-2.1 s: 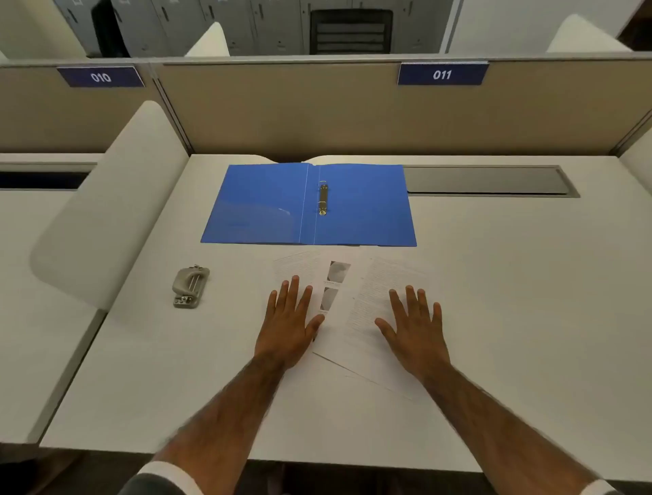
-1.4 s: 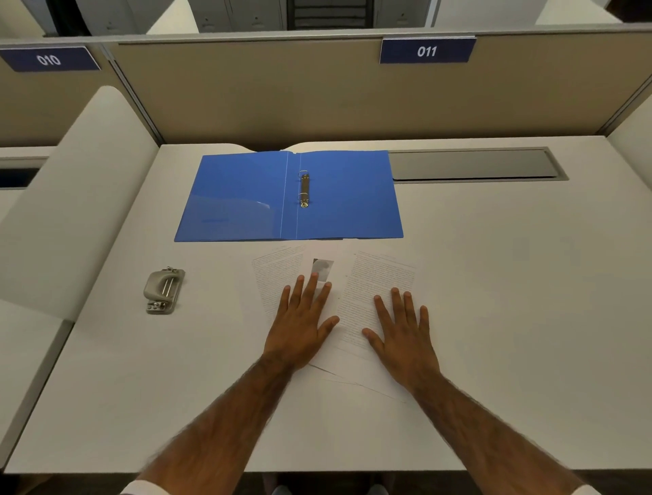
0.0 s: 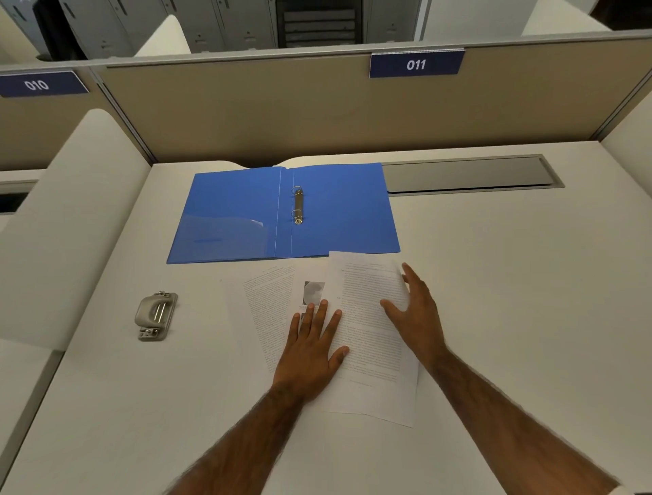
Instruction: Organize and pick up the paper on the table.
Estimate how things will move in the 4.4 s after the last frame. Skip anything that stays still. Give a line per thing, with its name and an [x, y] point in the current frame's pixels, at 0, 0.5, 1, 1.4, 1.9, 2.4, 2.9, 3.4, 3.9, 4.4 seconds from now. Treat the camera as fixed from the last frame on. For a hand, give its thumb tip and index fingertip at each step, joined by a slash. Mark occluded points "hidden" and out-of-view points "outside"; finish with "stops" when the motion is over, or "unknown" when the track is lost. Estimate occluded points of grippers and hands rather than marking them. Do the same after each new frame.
stack of printed white paper: [351, 335] [349, 337] [332, 336] [330, 333] [332, 335] [341, 315] [347, 269] [349, 293] [302, 310] [290, 333]
left hand: [349, 345]/[336, 306] [339, 339]/[325, 299] [323, 336]/[312, 300] [324, 336]/[313, 301] [323, 336]/[312, 301] [314, 304]/[286, 276] [316, 287]/[310, 266] [320, 294]/[309, 278] [272, 303]/[262, 295] [261, 324]/[235, 303]
right hand: [381, 297]/[407, 268] [385, 311]/[393, 289] [361, 299]/[367, 297] [352, 315]/[370, 281] [364, 295]/[385, 279] [374, 308]/[370, 298] [373, 291]/[376, 273] [381, 291]/[381, 276] [340, 284]/[340, 290] [309, 294]/[318, 296]

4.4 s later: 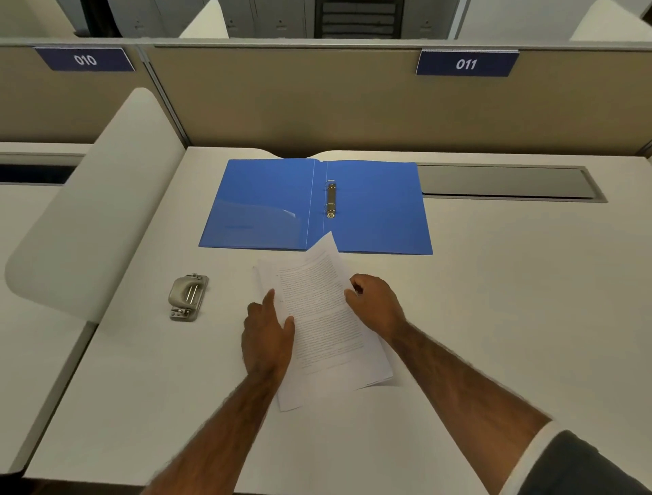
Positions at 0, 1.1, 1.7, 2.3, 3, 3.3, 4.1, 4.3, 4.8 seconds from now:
stack of printed white paper: [321, 327] [325, 332] [375, 257] [384, 277] [371, 262] [360, 245] [377, 263] [372, 288] [371, 290]
left hand: [293, 315]/[268, 292] [295, 321]/[277, 302] [342, 262]/[341, 249] [352, 265]/[342, 250] [332, 250]/[330, 238] [318, 248]/[311, 231] [311, 267]/[305, 251] [315, 288]/[311, 270] [314, 283]/[309, 269]
right hand: [342, 289]/[349, 292] [356, 314]/[350, 305] [416, 277]/[413, 258] [429, 276]/[432, 253] [424, 296]/[426, 288] [420, 305]/[416, 284] [435, 282]/[444, 265] [430, 295]/[439, 276] [435, 295]/[441, 279]

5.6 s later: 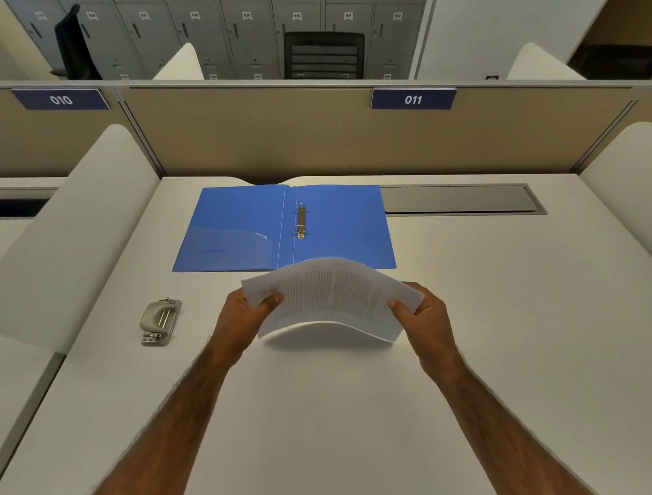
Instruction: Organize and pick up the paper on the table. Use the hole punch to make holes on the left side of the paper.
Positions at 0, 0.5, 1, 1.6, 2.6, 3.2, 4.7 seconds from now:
stack of printed white paper: [331, 294] [330, 326] [343, 355] [351, 353] [357, 344] [360, 342] [354, 339]
grey metal hole punch: [160, 320] [160, 320] [160, 320] [160, 317] [243, 331] [271, 341] [287, 338]
left hand: [279, 295]/[276, 283] [282, 289]/[279, 284] [323, 299]/[315, 295] [172, 305]/[152, 298] [252, 328]/[239, 330] [269, 328]/[262, 342] [275, 309]/[273, 307]
right hand: [390, 301]/[392, 289] [410, 308]/[407, 294] [379, 317]/[374, 324] [388, 332]/[388, 341] [394, 328]/[390, 333] [397, 325]/[393, 329] [390, 320]/[386, 326]

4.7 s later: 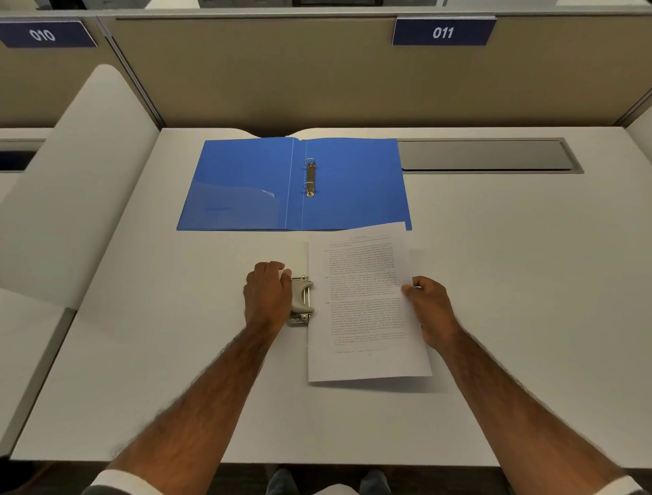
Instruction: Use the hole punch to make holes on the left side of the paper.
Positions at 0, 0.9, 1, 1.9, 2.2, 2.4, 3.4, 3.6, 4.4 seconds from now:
left hand: [283, 270]/[281, 268] [280, 270]/[282, 272] [279, 269]/[282, 273] [286, 263]/[273, 259] [284, 265]/[270, 257] [285, 265]/[270, 256] [291, 256]/[269, 255] [294, 257]/[266, 254] [288, 262]/[266, 247]

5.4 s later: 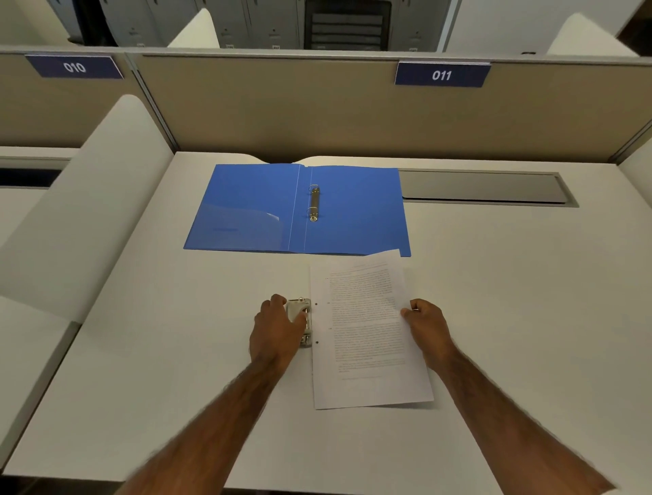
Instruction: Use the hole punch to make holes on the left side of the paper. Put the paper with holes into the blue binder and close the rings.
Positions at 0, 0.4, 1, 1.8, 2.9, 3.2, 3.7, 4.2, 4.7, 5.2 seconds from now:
stack of printed white paper: [367, 329] [373, 332] [368, 328] [368, 328] [368, 328] [368, 328] [371, 333] [377, 325] [362, 264] [361, 279]
grey metal hole punch: [295, 322] [297, 322] [298, 323] [230, 303] [153, 289] stops
left hand: [304, 310]/[284, 301] [303, 312]/[285, 306] [296, 308]/[290, 316] [221, 289]/[221, 290] [223, 301]/[227, 278] [322, 344]/[321, 306] [334, 347]/[331, 306] [337, 345]/[326, 299] [329, 260]/[332, 250] [331, 270]/[326, 258]
right hand: [405, 310]/[401, 318] [411, 306]/[413, 313] [343, 333]/[345, 310] [214, 322]/[223, 288] [231, 295]/[236, 275] [377, 337]/[396, 320] [398, 324]/[413, 327] [399, 311]/[390, 300] [399, 272]/[398, 260] [395, 279]/[398, 265]

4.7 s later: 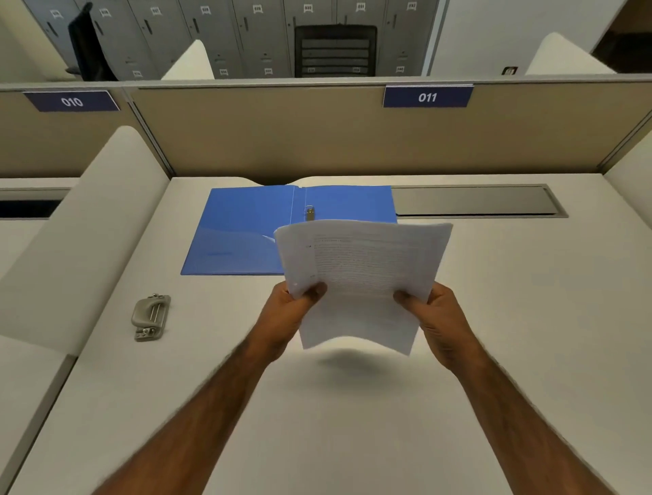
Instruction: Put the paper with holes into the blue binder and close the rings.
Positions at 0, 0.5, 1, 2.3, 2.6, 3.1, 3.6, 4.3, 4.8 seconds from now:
stack of printed white paper: [359, 286] [358, 301] [351, 302] [374, 249] [384, 262] [397, 290] stops
blue ring binder: [293, 223] [293, 223] [293, 223] [304, 245] [313, 266] [325, 292] stops
left hand: [325, 284]/[328, 274] [327, 294]/[322, 281] [324, 287]/[323, 286] [317, 241]/[322, 246] [331, 261]/[335, 266] [340, 291]/[341, 296] [334, 296]/[335, 296] stops
right hand: [395, 293]/[393, 282] [391, 300]/[394, 287] [387, 331]/[384, 319] [405, 264]/[397, 259] [416, 278]/[409, 272] [428, 302]/[424, 295] [428, 305]/[423, 296] [427, 304]/[424, 297] [432, 293]/[437, 304]

